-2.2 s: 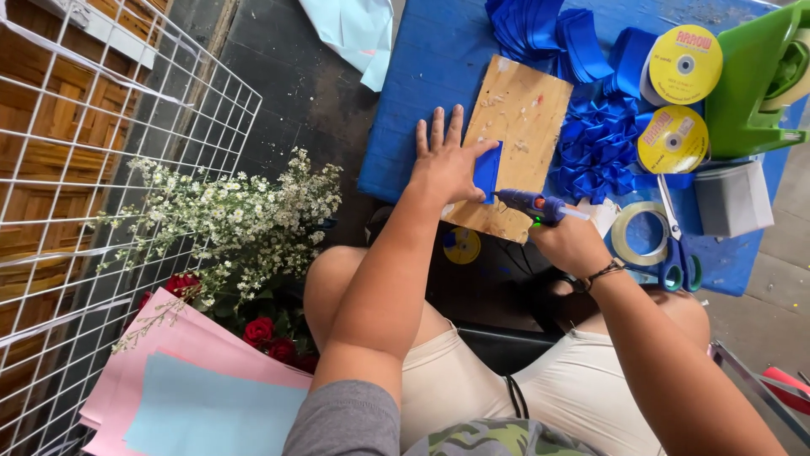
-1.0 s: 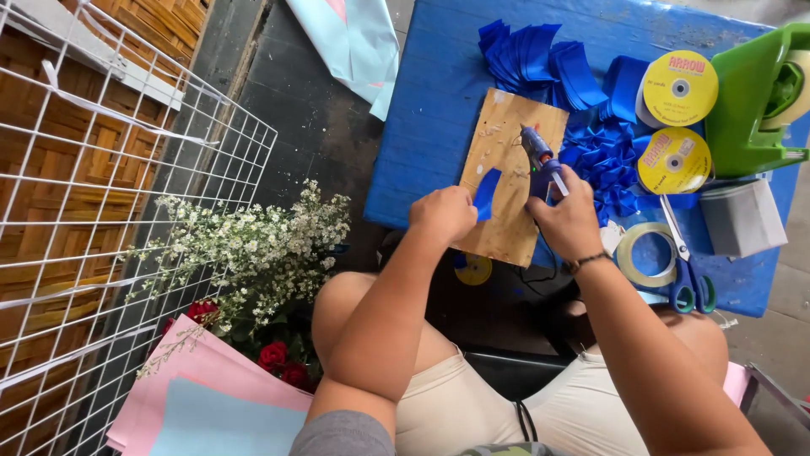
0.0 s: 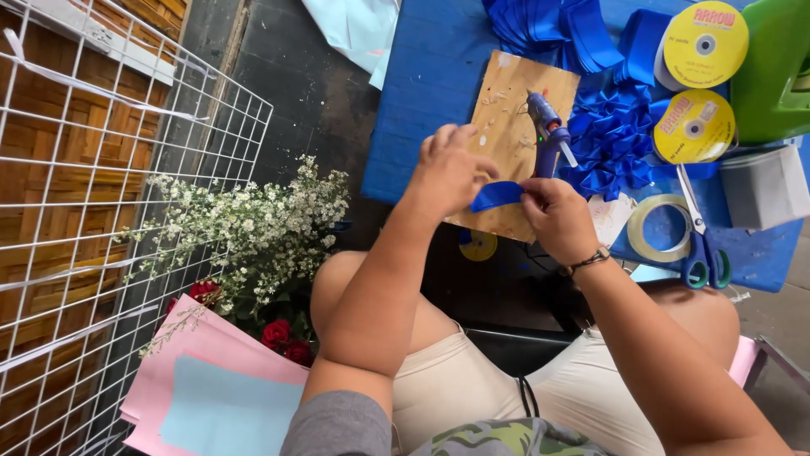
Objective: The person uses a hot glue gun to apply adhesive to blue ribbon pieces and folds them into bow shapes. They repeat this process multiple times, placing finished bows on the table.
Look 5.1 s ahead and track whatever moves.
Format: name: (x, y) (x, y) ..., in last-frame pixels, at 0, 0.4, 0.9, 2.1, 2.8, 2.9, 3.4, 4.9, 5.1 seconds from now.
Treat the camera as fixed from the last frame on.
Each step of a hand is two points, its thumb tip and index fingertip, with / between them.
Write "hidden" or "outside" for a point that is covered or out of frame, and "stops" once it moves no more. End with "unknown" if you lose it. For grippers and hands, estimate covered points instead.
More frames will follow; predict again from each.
blue satin ribbon piece: (497, 195) (492, 196) (492, 197) (504, 199) (515, 197) (517, 198) (499, 184) (540, 165) (548, 164)
left hand: (484, 180)/(494, 177) (480, 185)/(498, 185) (478, 184)/(499, 184) (483, 199)/(508, 189) (513, 188)/(516, 181) (515, 189)/(516, 181) (511, 167)/(507, 161) (527, 155)/(523, 126) (536, 164)/(527, 124)
right hand: (527, 195)/(522, 184) (526, 200)/(514, 196) (519, 204)/(510, 203) (531, 211)/(524, 210) (559, 217)/(543, 196) (566, 226)/(552, 204) (587, 250)/(583, 231) (549, 196)/(603, 165) (548, 196)/(606, 163)

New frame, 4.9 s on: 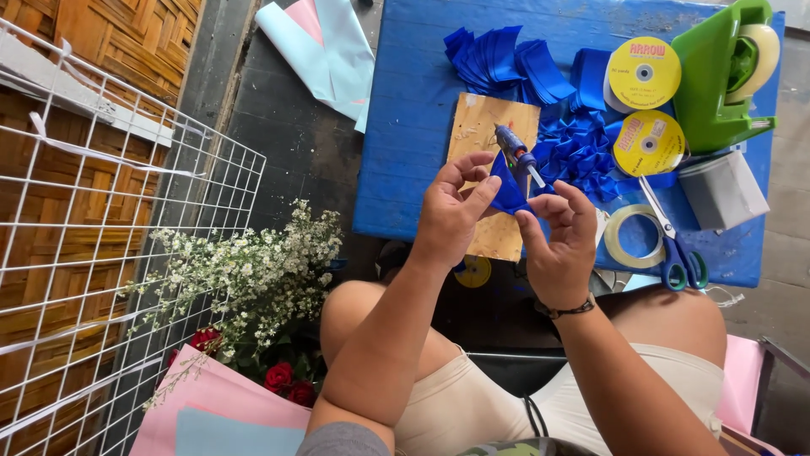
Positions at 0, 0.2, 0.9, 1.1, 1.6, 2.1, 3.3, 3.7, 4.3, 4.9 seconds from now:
blue satin ribbon piece: (506, 186) (512, 185) (524, 176) (523, 176) (522, 175) (524, 175) (526, 176) (522, 180) (522, 181) (536, 183)
left hand: (493, 179)/(487, 155) (502, 186)/(491, 153) (515, 201)/(487, 136) (514, 198)/(481, 137) (522, 200)/(478, 137) (524, 200)/(477, 139) (524, 203)/(481, 141) (521, 202)/(480, 142) (520, 201)/(480, 140) (529, 205)/(507, 152)
right hand: (520, 214)/(562, 181) (519, 214)/(564, 180) (524, 223)/(565, 185) (531, 216)/(566, 180) (533, 213)/(565, 178) (534, 207)/(558, 175) (534, 198)/(549, 196) (528, 200)/(546, 186) (528, 195)/(536, 187) (564, 171)/(565, 167)

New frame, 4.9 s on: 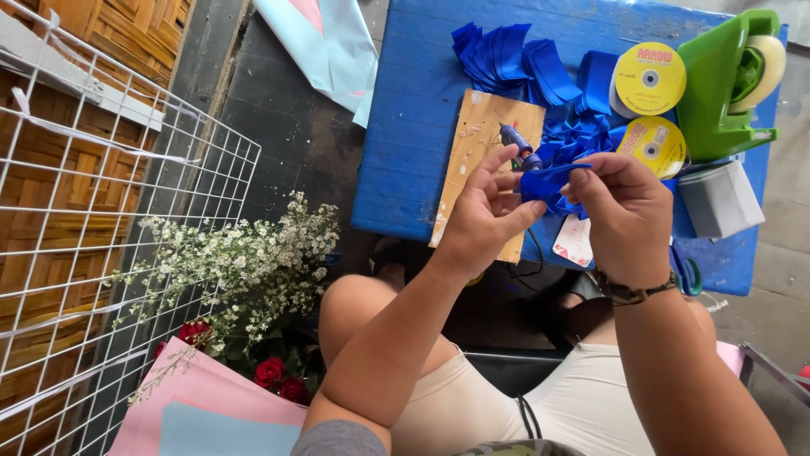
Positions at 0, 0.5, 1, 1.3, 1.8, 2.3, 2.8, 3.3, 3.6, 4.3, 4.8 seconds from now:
blue satin ribbon piece: (548, 184) (547, 186) (536, 180) (536, 177) (530, 180) (537, 187) (545, 184) (548, 186) (543, 184) (549, 184) (551, 186)
right hand: (576, 173)/(577, 169) (572, 190)/(579, 188) (562, 193)/(551, 189) (563, 198)/(546, 187) (570, 197)/(568, 169) (551, 193)/(542, 200) (552, 192)/(544, 204) (548, 200)/(543, 208) (546, 198)/(543, 205) (558, 194)/(548, 200) (554, 200)/(547, 209)

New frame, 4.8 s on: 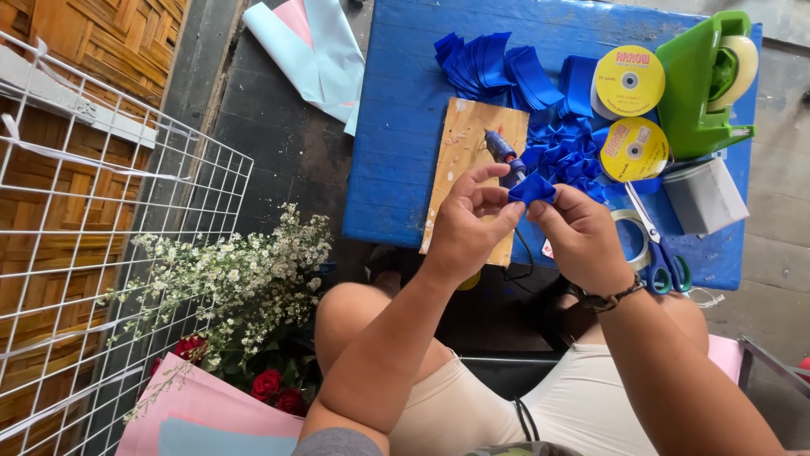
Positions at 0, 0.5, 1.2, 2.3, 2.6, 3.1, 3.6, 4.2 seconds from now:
blue satin ribbon piece: (532, 190) (514, 181) (543, 219) hidden hidden hidden hidden hidden
left hand: (526, 209)/(507, 168) (511, 199)/(492, 161) (537, 233)/(531, 187) (553, 232)/(554, 223) (564, 244)/(563, 239) (561, 247)/(557, 249) (564, 249)/(566, 250) (414, 153)/(412, 148)
right hand: (536, 203)/(530, 212) (559, 212)/(558, 180) (561, 236)/(554, 229) (576, 219)/(573, 215) (561, 239)/(566, 224) (562, 239)/(563, 227) (580, 232)/(564, 229) (542, 104)/(538, 89)

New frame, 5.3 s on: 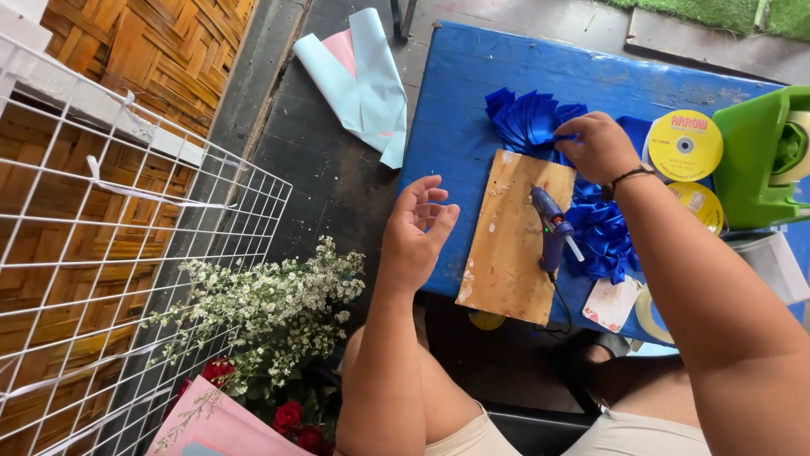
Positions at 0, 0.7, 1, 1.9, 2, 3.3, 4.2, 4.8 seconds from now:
blue hot glue gun: (552, 223) (552, 223) (552, 223) (552, 218) (553, 220) (559, 249) (559, 252) (556, 258)
blue satin ribbon piece: hidden hidden (572, 134) (499, 255) (498, 253) (502, 248) stops
left hand: (452, 207)/(438, 182) (460, 219)/(453, 194) (458, 212)/(456, 189) (497, 263)/(507, 232) (495, 268)/(505, 233) (502, 267)/(502, 222) stops
right hand: (562, 144)/(558, 132) (556, 130)/(554, 128) (575, 113)/(575, 107) (537, 254)/(579, 225) (529, 247)/(557, 248) (559, 275)/(557, 274) (560, 279)/(563, 289) (561, 285)/(564, 286)

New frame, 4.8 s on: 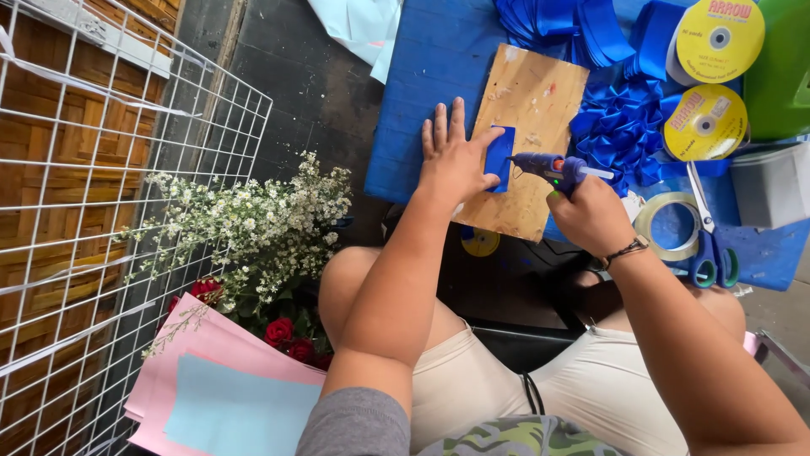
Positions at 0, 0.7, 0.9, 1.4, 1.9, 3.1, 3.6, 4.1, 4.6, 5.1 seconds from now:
blue hot glue gun: (557, 170) (558, 161) (558, 167) (554, 182) (555, 179) (591, 162) (561, 104) stops
blue satin ribbon piece: (499, 160) (499, 159) (499, 158) (498, 159) (499, 158) (500, 156) (501, 155) (496, 174) (486, 179) (497, 191)
left hand: (497, 180)/(500, 129) (497, 180)/(500, 129) (497, 180)/(500, 129) (496, 184)/(501, 128) (496, 184)/(500, 128) (495, 182)/(504, 117) (490, 163)/(469, 175) (473, 184)/(471, 193) (464, 179)/(462, 185) (482, 173)/(493, 182)
right hand: (559, 199)/(562, 201) (558, 191)/(561, 192) (559, 198)/(563, 198) (559, 212)/(564, 204) (558, 207)/(564, 194) (582, 200)/(578, 196) (541, 127)/(551, 134) (605, 173)/(609, 143) (516, 173)/(512, 162) (527, 185)/(520, 174)

